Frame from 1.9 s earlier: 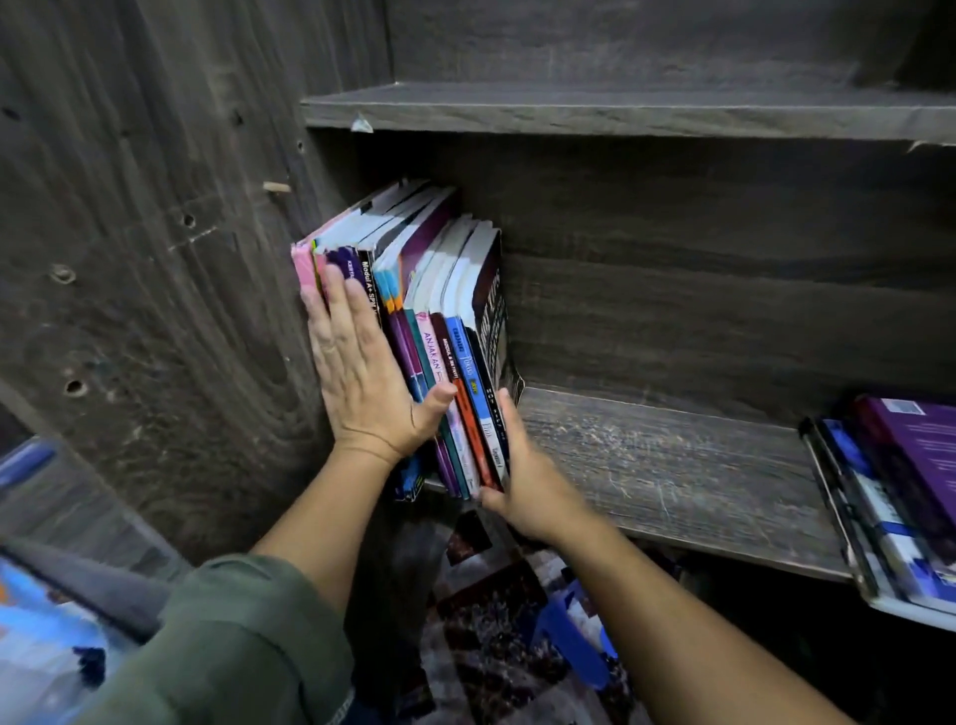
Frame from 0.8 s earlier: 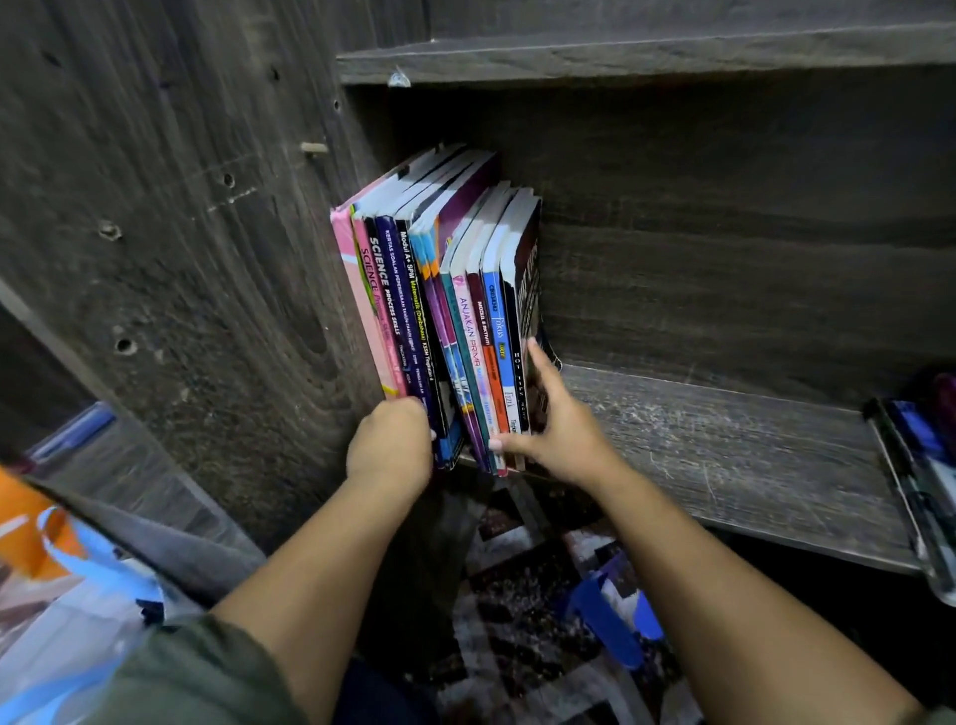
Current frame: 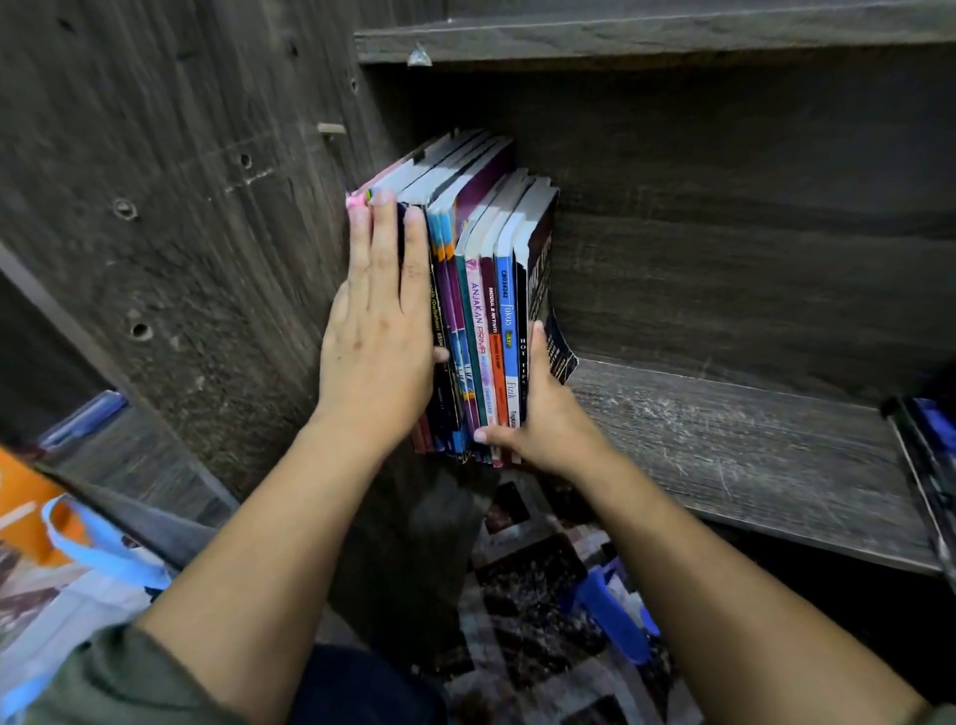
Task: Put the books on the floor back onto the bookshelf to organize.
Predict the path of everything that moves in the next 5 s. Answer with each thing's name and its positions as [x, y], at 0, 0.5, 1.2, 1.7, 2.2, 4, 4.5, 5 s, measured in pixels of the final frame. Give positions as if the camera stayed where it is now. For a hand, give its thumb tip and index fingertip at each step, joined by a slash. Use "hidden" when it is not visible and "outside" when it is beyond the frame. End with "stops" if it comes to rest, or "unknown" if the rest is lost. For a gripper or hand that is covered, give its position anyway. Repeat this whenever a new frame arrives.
black Hot Tips book: [536, 299] [532, 297] [533, 289] [533, 298] [537, 324] stops
row of assorted textbooks: [445, 292] [442, 288] [447, 286] [447, 292] [572, 457] stops
left hand: [437, 349]/[394, 212] [473, 354]/[390, 205] [461, 374]/[401, 211] [453, 379]/[396, 212] [709, 464]/[696, 374] unknown
right hand: [471, 436]/[541, 319] [473, 415]/[534, 312] [496, 352]/[516, 232] [525, 352]/[527, 232] [830, 496]/[805, 427] outside outside unknown

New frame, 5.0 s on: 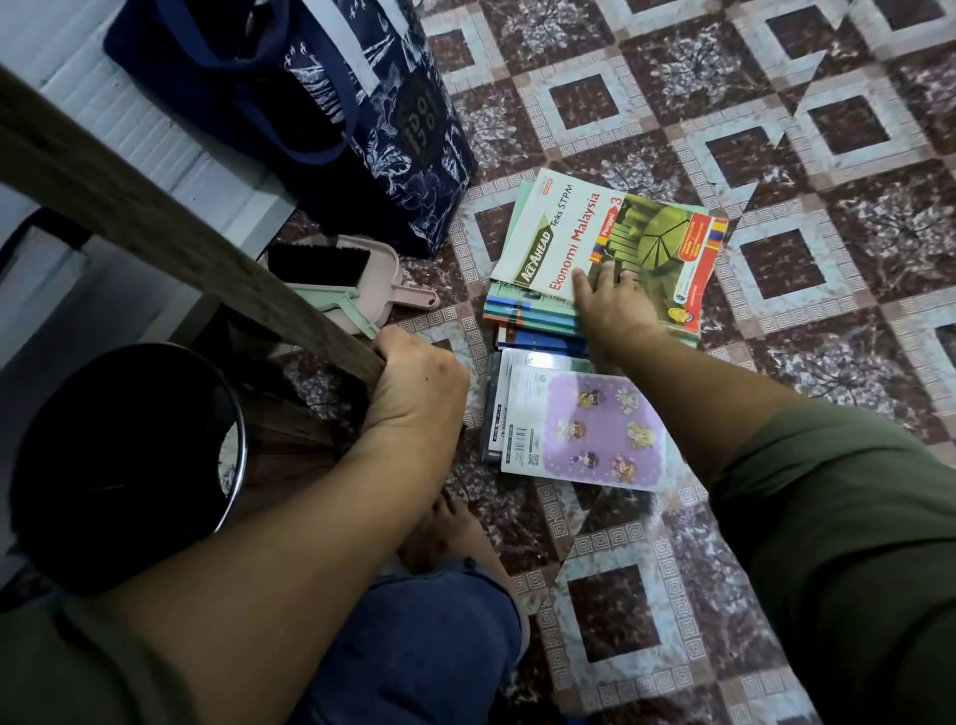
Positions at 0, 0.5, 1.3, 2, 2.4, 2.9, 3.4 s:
Ekonomi Malaysia textbook: [611, 240] [606, 231] [700, 492] hidden hidden outside hidden
stack of green workbooks: [564, 271] [594, 212] [655, 490] hidden hidden outside outside

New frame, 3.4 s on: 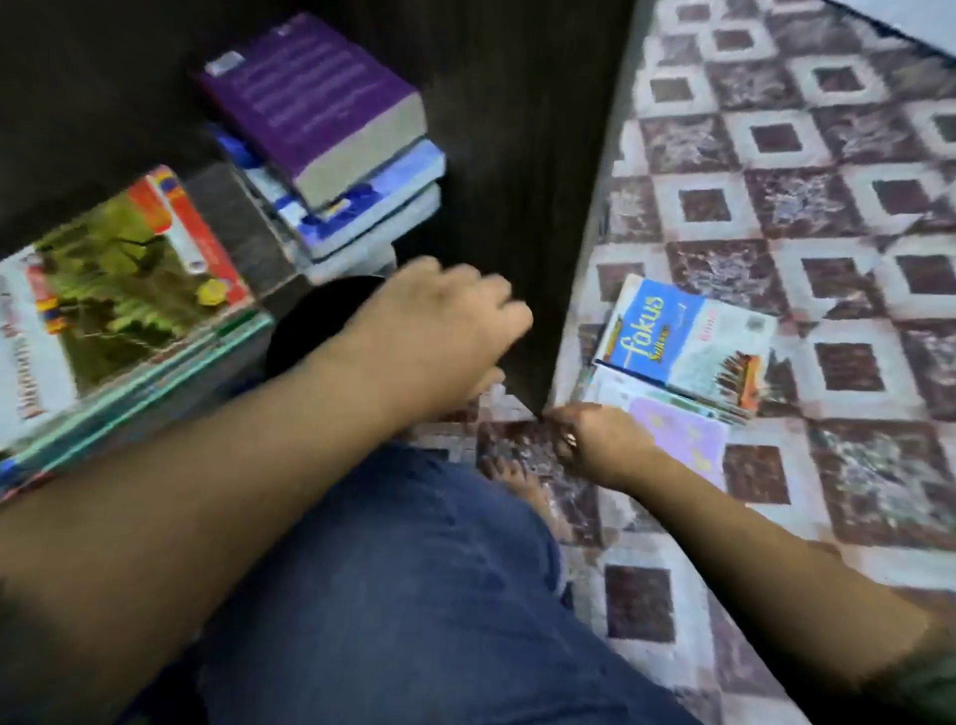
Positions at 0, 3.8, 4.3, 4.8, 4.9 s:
blue Fokus Kimia book: [687, 347] [704, 321] [730, 296] [702, 324] [734, 323]
blue Fokus Biologi book: hidden [709, 395] [711, 267] [687, 321] [703, 329]
second blue Fokus Kimia book: hidden [710, 404] [715, 255] [690, 309] [706, 315]
right hand: [552, 436]/[551, 431] [657, 361]/[652, 320] [716, 309]/[729, 262] [684, 357]/[706, 317] [693, 365]/[714, 319]

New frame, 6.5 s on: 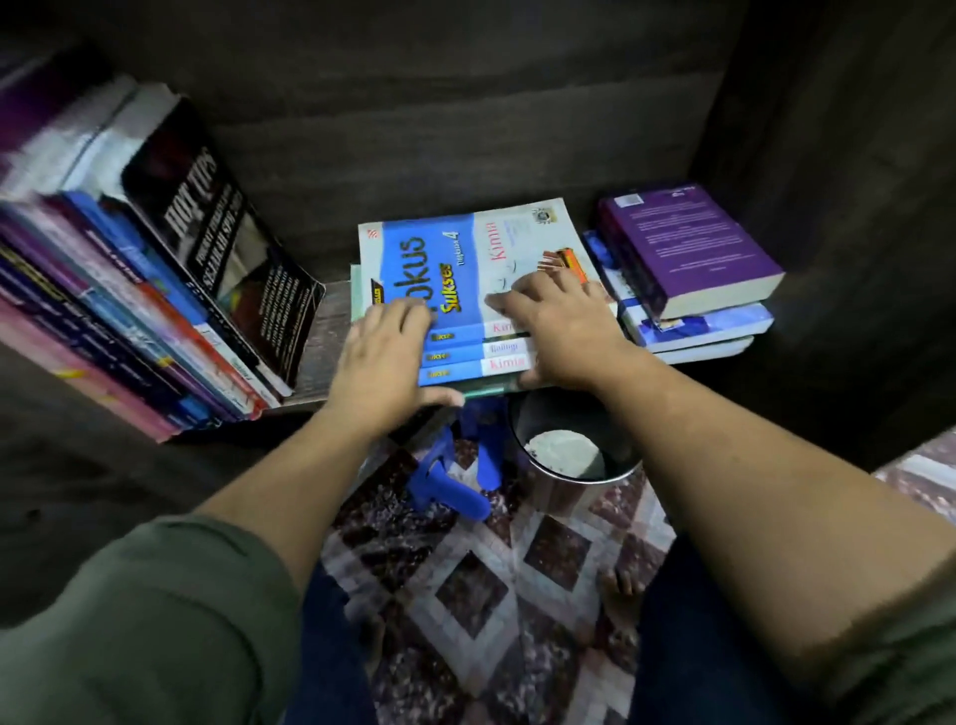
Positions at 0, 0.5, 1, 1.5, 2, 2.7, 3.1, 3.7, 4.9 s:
blue Fokus Kimia book: [475, 272] [480, 271] [476, 267] [479, 266] [468, 266] [448, 276] [80, 86] [112, 235] [120, 264]
blue Fokus Biologi book: [478, 351] [479, 358] [479, 351] [472, 348] [446, 356] [446, 356] [446, 356] [446, 356] [494, 296]
second blue Fokus Kimia book: [481, 369] [477, 371] [471, 363] [462, 364] [334, 380] stops
left hand: [464, 401]/[427, 325] [439, 404]/[413, 314] [430, 384]/[406, 301] [422, 375]/[397, 301] [127, 239]/[35, 154] [82, 256]/[27, 185] [31, 235]/[8, 175] [37, 236]/[14, 163] [77, 250]/[64, 182]
right hand: [512, 376]/[494, 290] [488, 395]/[491, 288] [483, 382]/[484, 279] [478, 378]/[481, 290] [421, 360]/[443, 279] [432, 337]/[429, 301] [252, 160]/[242, 82] [171, 297]/[199, 213] [433, 392]/[425, 309]

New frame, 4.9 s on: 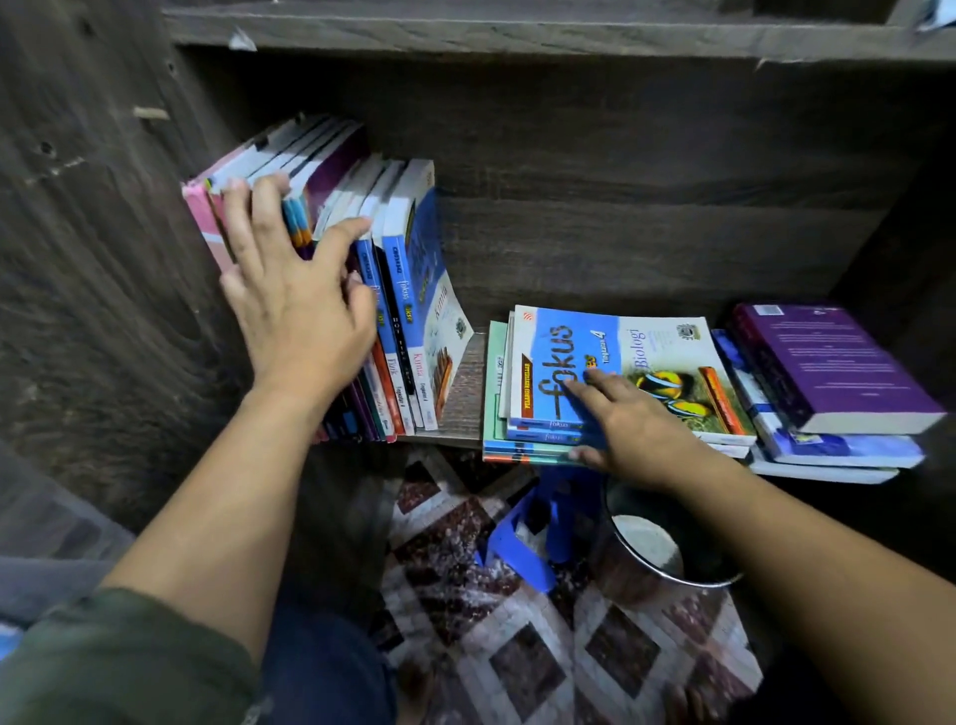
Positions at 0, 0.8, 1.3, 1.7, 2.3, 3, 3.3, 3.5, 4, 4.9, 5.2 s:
blue Fokus Biologi book: [627, 374] [628, 383] [429, 231] [430, 301] [426, 310] stops
second blue Fokus Kimia book: [575, 438] [575, 438] [575, 438] [575, 438] [624, 385] [548, 254] [449, 234] [450, 260] [454, 306] stops
left hand: [348, 282]/[354, 231] [345, 270]/[357, 234] [340, 277]/[354, 236] [343, 276]/[356, 237] [420, 300]/[351, 236] [343, 259]/[347, 233] [340, 259]/[340, 238] [339, 259]/[341, 238] [337, 260]/[339, 237] [373, 289]/[366, 233] [375, 290]/[367, 237]
right hand: [566, 453]/[568, 374] [564, 356]/[577, 351] [423, 249]/[426, 249] [436, 356]/[428, 290] [555, 446]/[556, 381] [566, 283]/[567, 247] [444, 262]/[450, 221] [438, 288]/[448, 258] [519, 472]/[495, 398] [600, 474]/[591, 387] [586, 471]/[588, 383]

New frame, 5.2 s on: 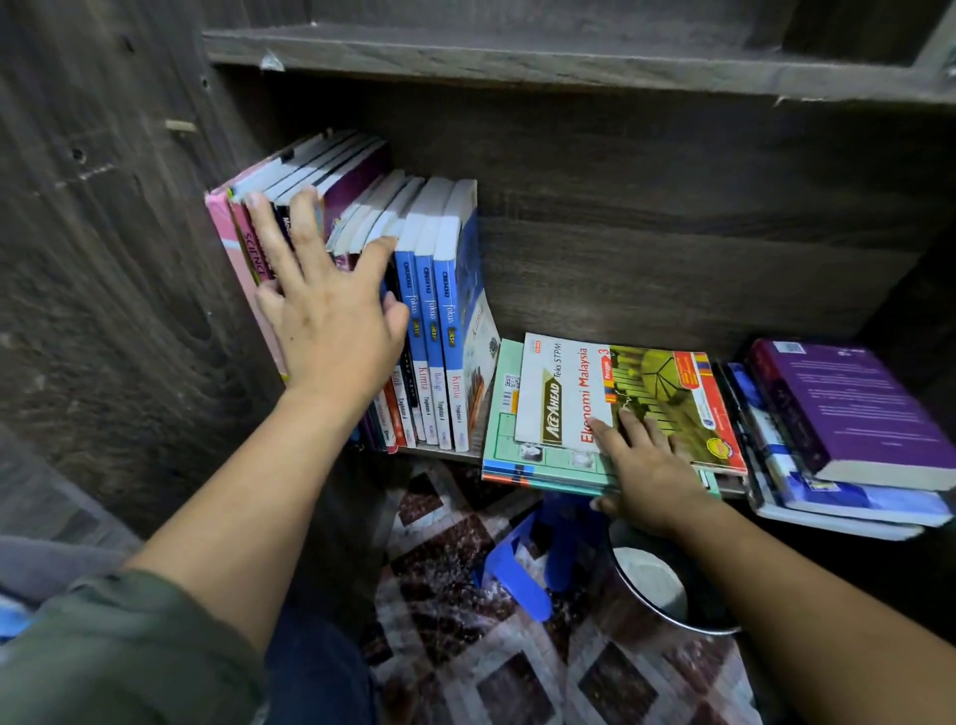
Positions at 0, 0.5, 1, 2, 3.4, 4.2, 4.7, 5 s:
Ekonomi Malaysia textbook: [627, 398] [627, 398] [627, 398] [627, 398] [634, 399] [521, 284] [469, 289] [473, 297]
black Hot Tips book: [399, 336] [389, 312] [388, 238] [476, 373] [460, 314] stops
left hand: [384, 302]/[381, 250] [393, 292]/[373, 292] [393, 329]/[373, 227] [475, 242]/[492, 205] [456, 321]/[419, 214] [398, 292]/[397, 240] [408, 270]/[401, 214] [490, 315]/[468, 248]
right hand: [587, 498]/[595, 409] [601, 494]/[597, 410] [584, 498]/[593, 407] [591, 494]/[584, 415] [571, 459]/[577, 406] [552, 314]/[548, 261] [458, 342]/[463, 283] [523, 481]/[511, 410]

